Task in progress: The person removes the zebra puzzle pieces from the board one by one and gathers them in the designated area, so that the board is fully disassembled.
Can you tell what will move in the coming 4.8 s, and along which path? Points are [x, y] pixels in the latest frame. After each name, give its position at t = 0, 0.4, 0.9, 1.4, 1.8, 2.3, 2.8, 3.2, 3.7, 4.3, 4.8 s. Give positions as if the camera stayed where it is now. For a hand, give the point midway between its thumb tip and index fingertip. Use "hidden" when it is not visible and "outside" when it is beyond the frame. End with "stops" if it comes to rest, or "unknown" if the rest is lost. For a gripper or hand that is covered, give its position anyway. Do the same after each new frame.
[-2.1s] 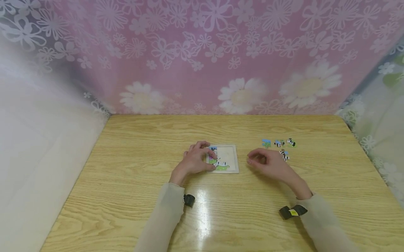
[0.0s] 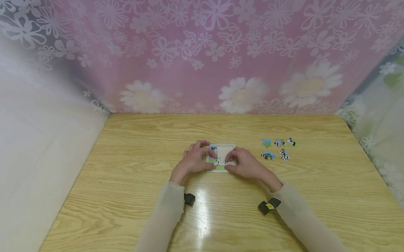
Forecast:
puzzle piece with zebra legs and grass strip: [221, 166] [221, 166] [221, 165] [226, 162] [236, 160] [254, 154] [276, 152] [290, 152] [299, 154] stops
left hand: [220, 163] [220, 162] [219, 163] [219, 163] [218, 164] [219, 164] [218, 164] [218, 164] [219, 164] [218, 163] [214, 150]
right hand: [231, 165] [230, 165] [231, 165] [236, 161] [246, 158] [263, 152] [286, 150] [300, 151] [307, 151] [305, 151] [289, 147]

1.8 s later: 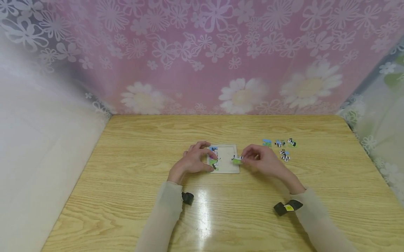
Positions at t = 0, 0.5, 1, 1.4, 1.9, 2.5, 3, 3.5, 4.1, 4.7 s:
puzzle piece with zebra legs and grass strip: [237, 160] [254, 154] [277, 153] [290, 153] [299, 155] stops
left hand: [219, 164] [219, 164] [219, 165] [219, 165] [219, 164] [219, 164] [215, 151] stops
right hand: [246, 159] [264, 153] [287, 151] [300, 151] [307, 152] [305, 151] [290, 147] [263, 146] [237, 149] [224, 151]

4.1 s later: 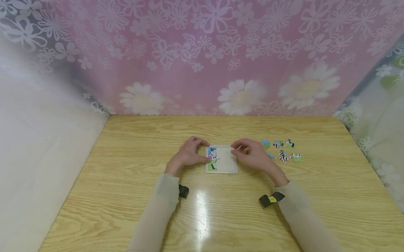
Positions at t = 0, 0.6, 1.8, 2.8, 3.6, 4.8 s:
blue puzzle piece with zebra head: [212, 150] [212, 150] [212, 150] [212, 150] [230, 151] [268, 169]
right hand: [236, 150] [223, 152] [219, 153] [219, 152] [238, 152] [277, 170]

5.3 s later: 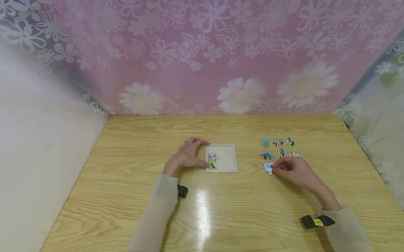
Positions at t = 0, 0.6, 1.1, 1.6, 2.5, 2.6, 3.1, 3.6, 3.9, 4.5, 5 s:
puzzle piece with pink zebra muzzle: [212, 157] [212, 157] [212, 157] [212, 157] [212, 157] [211, 157] [211, 156] [215, 155] [221, 154] [244, 155] [261, 159]
right hand: [276, 169] [263, 158] [245, 155] [229, 154] [220, 156] [220, 156] [221, 155] [223, 153] [229, 152] [251, 153] [268, 158]

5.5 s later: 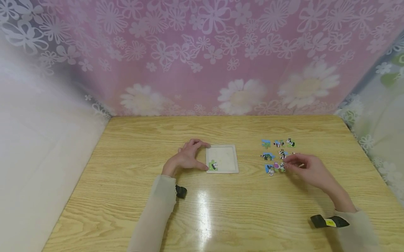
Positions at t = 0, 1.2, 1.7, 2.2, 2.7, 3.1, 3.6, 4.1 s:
puzzle piece with pink zebra muzzle: [279, 167] [288, 169] stops
right hand: [287, 164] [290, 163] [268, 159] [248, 157] [231, 161] [224, 163] stops

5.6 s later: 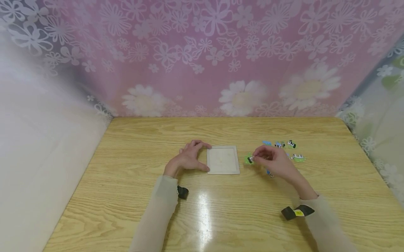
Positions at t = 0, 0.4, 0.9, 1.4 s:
green corner puzzle piece with hoof: [249, 160] [263, 161] [279, 163] [297, 168]
right hand: [257, 157] [270, 159] [287, 161] [305, 165]

